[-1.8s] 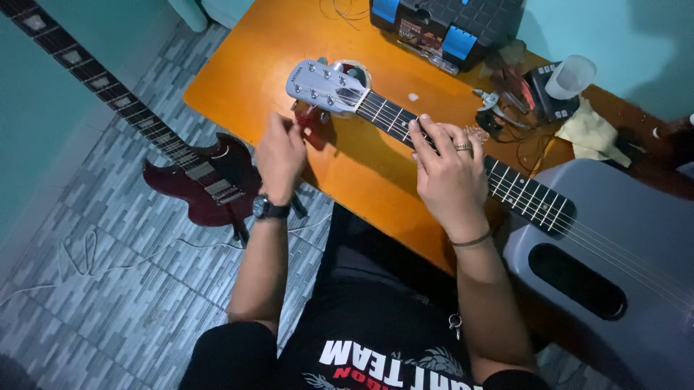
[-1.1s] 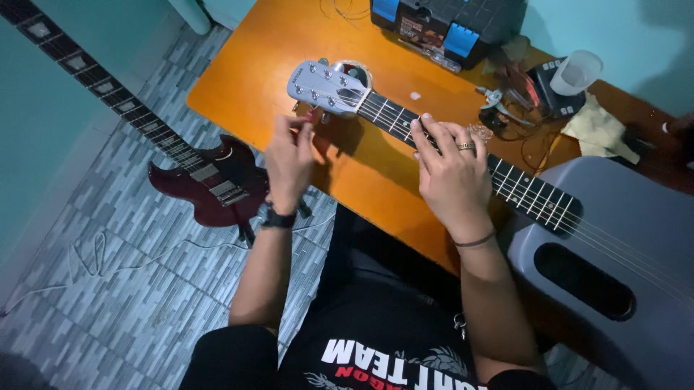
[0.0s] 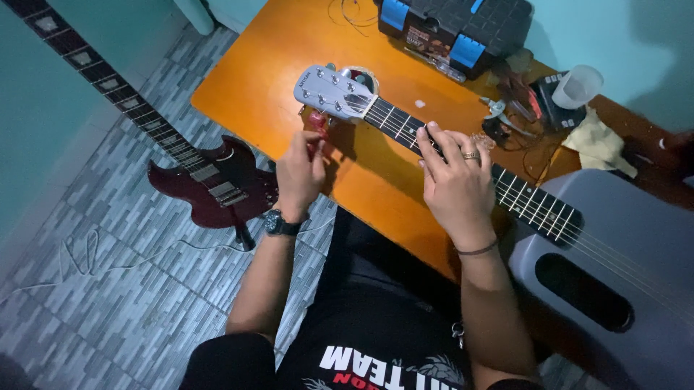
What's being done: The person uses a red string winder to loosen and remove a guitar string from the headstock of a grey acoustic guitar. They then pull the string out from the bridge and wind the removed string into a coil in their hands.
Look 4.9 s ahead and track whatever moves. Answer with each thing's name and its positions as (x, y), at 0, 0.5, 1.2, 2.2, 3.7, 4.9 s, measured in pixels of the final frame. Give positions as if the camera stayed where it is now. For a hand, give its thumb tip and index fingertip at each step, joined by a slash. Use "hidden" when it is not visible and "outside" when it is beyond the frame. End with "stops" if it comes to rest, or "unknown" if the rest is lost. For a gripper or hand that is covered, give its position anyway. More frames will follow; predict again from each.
red string winder: (317, 126) (317, 125) (293, 128) (293, 114) (294, 112) (268, 92)
left hand: (327, 143)/(321, 139) (324, 138)/(321, 135) (275, 131)/(279, 117) (286, 114)/(286, 114) (290, 111)/(287, 113) (267, 110)/(269, 106)

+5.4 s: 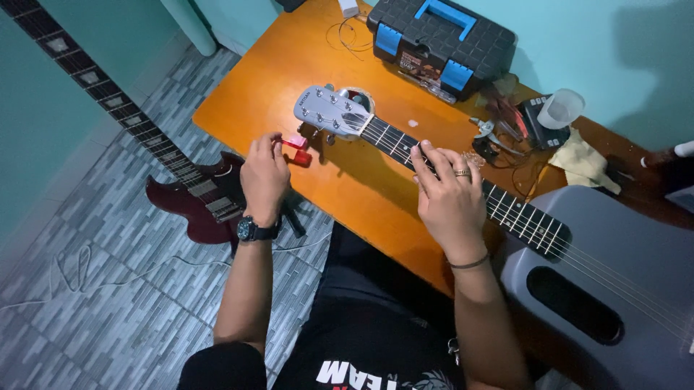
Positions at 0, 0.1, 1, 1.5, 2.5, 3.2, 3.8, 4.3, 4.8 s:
red string winder: (292, 142) (291, 140) (290, 129) (299, 133) (293, 129) (305, 142) (315, 140) (306, 132) (308, 136)
left hand: (277, 145)/(280, 135) (276, 143)/(278, 132) (278, 134)/(271, 132) (302, 150)/(297, 150) (277, 131)/(279, 125) (301, 151)/(299, 136) (319, 155)/(313, 138) (296, 136)/(289, 137) (298, 140)/(292, 144)

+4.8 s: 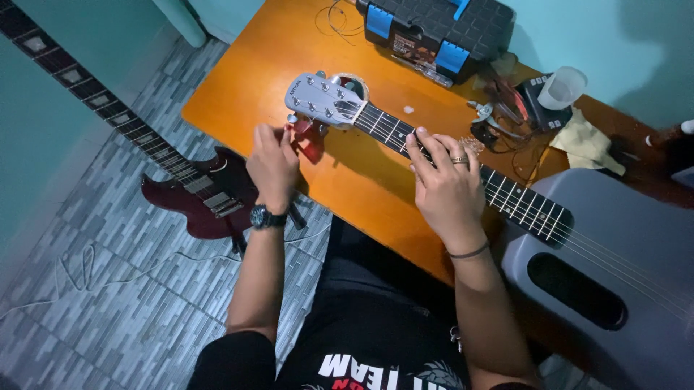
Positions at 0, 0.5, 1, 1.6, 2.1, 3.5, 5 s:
red string winder: (298, 128) (296, 156) (396, 135) (421, 106) (410, 106) (309, 67) (303, 65)
grey acoustic guitar: (541, 214) (541, 214) (541, 214) (554, 196) (547, 192) (480, 188) (475, 186)
roll of tape: (348, 90) (348, 90) (348, 90) (348, 90) (306, 105) (294, 122) (293, 120)
left hand: (288, 132)/(282, 137) (286, 172)/(291, 158) (360, 187)/(349, 167) (265, 97)/(287, 81) (318, 123)/(247, 78) (313, 134)/(270, 77) (312, 135)/(284, 72)
right hand: (413, 165)/(405, 140) (388, 178)/(385, 155) (393, 153)/(378, 146) (412, 152)/(433, 120) (401, 145)/(426, 120) (298, 53)/(303, 60) (300, 52)/(296, 48)

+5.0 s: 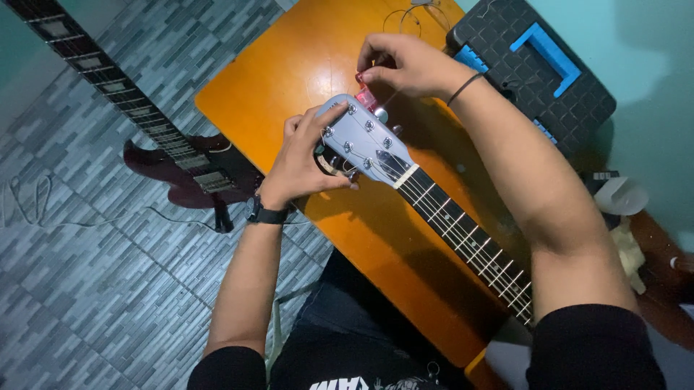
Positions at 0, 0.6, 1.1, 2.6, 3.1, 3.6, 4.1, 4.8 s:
right hand: (365, 76)/(362, 70) (401, 81)/(384, 87) (363, 65)/(358, 63) (370, 70)/(367, 76) (379, 75)/(374, 76) (384, 80)/(380, 85) (391, 86)/(383, 85) (361, 84)/(361, 95)

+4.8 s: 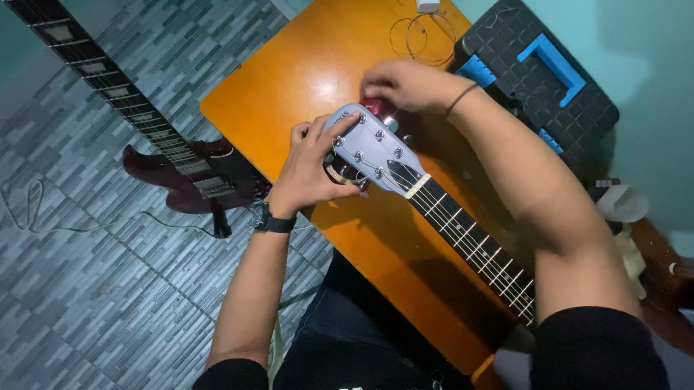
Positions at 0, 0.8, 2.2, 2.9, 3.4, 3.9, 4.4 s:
red string winder: (374, 104) (378, 100) (385, 108) (383, 98) (392, 103) (389, 101) (389, 108)
grey acoustic guitar: (525, 300) (530, 305) (535, 305) (541, 306) (534, 304) stops
right hand: (368, 93)/(367, 104) (386, 82)/(381, 83) (406, 108)/(398, 108) (392, 78)/(386, 81) (410, 89)/(401, 93) (403, 85)/(397, 86) (405, 111)/(399, 104)

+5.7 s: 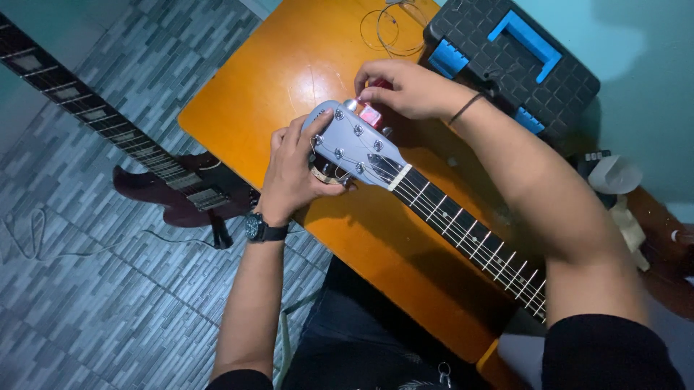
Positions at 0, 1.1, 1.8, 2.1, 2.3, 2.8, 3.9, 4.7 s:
red string winder: (370, 108) (376, 117) (372, 105) (385, 114) (374, 110) (379, 117) (385, 117) (389, 120)
right hand: (363, 96)/(359, 94) (385, 117)/(376, 117) (380, 83)/(371, 84) (411, 101)/(395, 103) (387, 87)/(378, 93) (391, 118)/(400, 125) (405, 106)/(396, 111) (414, 109)/(401, 112)

